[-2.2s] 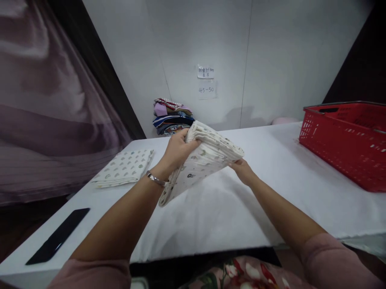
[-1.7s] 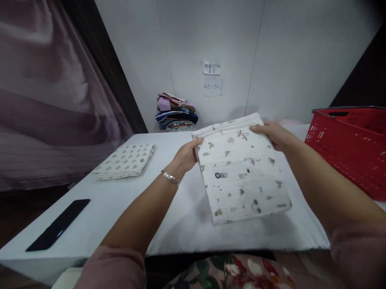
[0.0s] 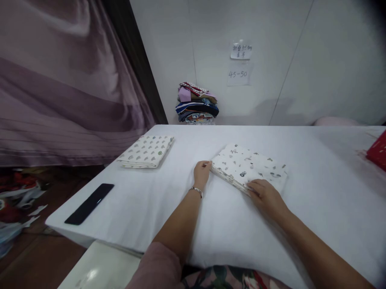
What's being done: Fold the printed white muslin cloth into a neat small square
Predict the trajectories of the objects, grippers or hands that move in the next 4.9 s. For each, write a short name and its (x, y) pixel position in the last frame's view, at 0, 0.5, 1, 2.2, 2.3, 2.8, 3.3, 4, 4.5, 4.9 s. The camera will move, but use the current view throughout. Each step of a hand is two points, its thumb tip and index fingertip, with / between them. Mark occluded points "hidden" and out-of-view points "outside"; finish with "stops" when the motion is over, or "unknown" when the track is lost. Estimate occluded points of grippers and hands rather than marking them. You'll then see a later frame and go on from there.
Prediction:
left hand: (210, 162)/(210, 164) (213, 163)/(211, 164) (216, 165)/(216, 163) (231, 176)/(233, 176) (231, 175)/(233, 175) (232, 179)/(237, 180) (235, 182)/(238, 182) (235, 179)/(237, 181) (236, 179)/(237, 182) (234, 178)/(233, 180)

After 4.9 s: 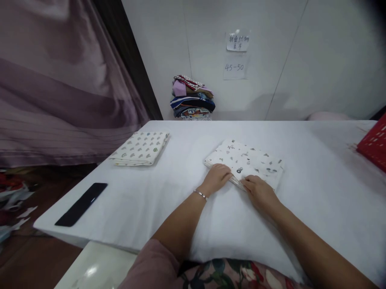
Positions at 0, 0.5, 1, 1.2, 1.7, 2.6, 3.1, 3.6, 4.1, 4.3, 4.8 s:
left hand: (231, 173)/(231, 176) (209, 159)/(207, 159) (208, 159)/(207, 160) (207, 160)/(207, 157) (233, 173)/(234, 166) (232, 175)/(233, 168) (232, 176)/(234, 167) (233, 176)/(235, 168) (231, 174)/(233, 168) (216, 161)/(217, 156) (216, 164)/(215, 162)
right hand: (245, 185)/(239, 186) (245, 185)/(237, 180) (244, 186)/(236, 182) (243, 185)/(236, 182) (244, 185)/(236, 181) (254, 166)/(256, 159) (221, 152)/(223, 143) (219, 153)/(221, 144) (254, 158)/(256, 148) (275, 163)/(285, 157) (275, 163)/(286, 149)

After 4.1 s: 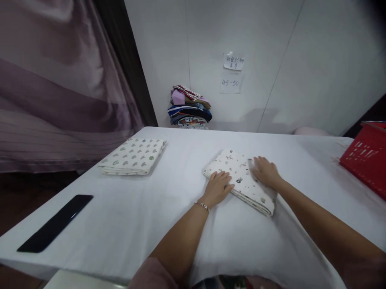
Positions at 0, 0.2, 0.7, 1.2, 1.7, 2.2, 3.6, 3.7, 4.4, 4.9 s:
white muslin cloth with small mixed prints: (243, 179) (246, 179) (249, 178) (261, 179) (262, 177) (262, 177) (263, 174) (261, 175) (258, 174) (258, 175)
left hand: (232, 185)/(234, 178) (217, 171)/(217, 166) (216, 174)/(214, 172) (240, 194)/(235, 197) (229, 182)/(229, 183) (221, 168)/(220, 160) (242, 174)/(241, 168) (240, 174)/(240, 168) (250, 189)/(249, 182) (251, 189)/(250, 182)
right hand: (252, 169)/(254, 159) (273, 174)/(281, 168) (272, 174)/(281, 160) (250, 170)/(246, 164) (238, 200)/(234, 186) (236, 206)/(233, 187) (235, 210)/(231, 189) (236, 211)/(231, 191) (303, 181)/(301, 185) (289, 183)/(298, 189)

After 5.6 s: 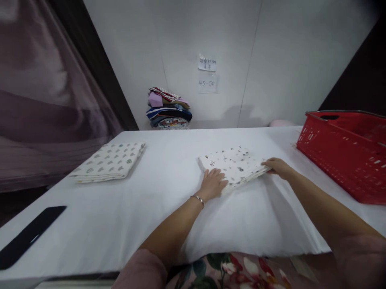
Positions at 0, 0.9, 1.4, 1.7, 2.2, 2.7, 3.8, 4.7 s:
white muslin cloth with small mixed prints: (233, 167) (242, 166) (240, 165) stops
left hand: (229, 182)/(228, 177) (208, 169)/(209, 160) (207, 166)/(210, 161) (205, 164)/(210, 161) (206, 165)/(209, 162) (206, 164)/(209, 160) (218, 176)/(222, 173) (220, 174)/(222, 175)
right hand: (261, 163)/(264, 163) (229, 188)/(226, 180) (232, 188)/(225, 180) (231, 188)/(225, 181) (231, 188)/(225, 181) (229, 187)/(226, 181) (234, 183)/(229, 183) (228, 183)/(228, 183)

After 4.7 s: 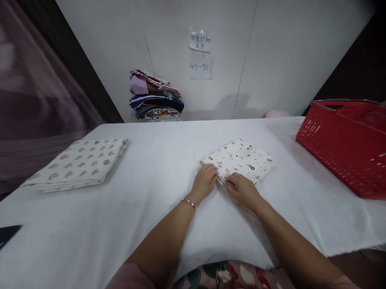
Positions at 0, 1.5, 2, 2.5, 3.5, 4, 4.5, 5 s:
left hand: (217, 175)/(220, 176) (218, 177)/(222, 179) (218, 176)/(221, 179) (217, 177)/(221, 175) (214, 173)/(217, 171) (212, 171)/(215, 171) (207, 170)/(212, 169) (207, 169)/(210, 166)
right hand: (226, 184)/(226, 185) (230, 180)/(226, 178) (229, 182)/(228, 182) (229, 182)/(227, 183) (235, 185)/(225, 173) (233, 185)/(225, 175) (231, 184)/(223, 176) (231, 185)/(224, 179)

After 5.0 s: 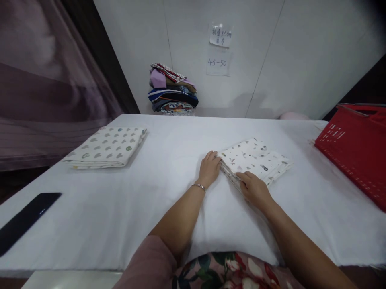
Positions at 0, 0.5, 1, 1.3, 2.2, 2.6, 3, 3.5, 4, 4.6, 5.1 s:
white muslin cloth with small mixed prints: (253, 163) (252, 163) (251, 163) (250, 161) (246, 165) (238, 165) stops
left hand: (219, 164)/(222, 161) (216, 161)/(218, 158) (217, 165)/(224, 157) (217, 164)/(222, 156) (220, 156)/(218, 151) (211, 171)/(208, 162) (211, 177)/(207, 167) (242, 186)/(242, 179) (258, 192)/(257, 186) (260, 187)/(257, 189) (261, 187)/(258, 188)
right hand: (243, 181)/(236, 175) (242, 185)/(236, 178) (246, 194)/(236, 179) (250, 198)/(243, 181) (280, 161)/(285, 156) (263, 149)/(267, 141) (253, 149)/(255, 142) (273, 184)/(269, 182) (273, 192)/(270, 194) (271, 192)/(267, 194) (268, 192)/(264, 192)

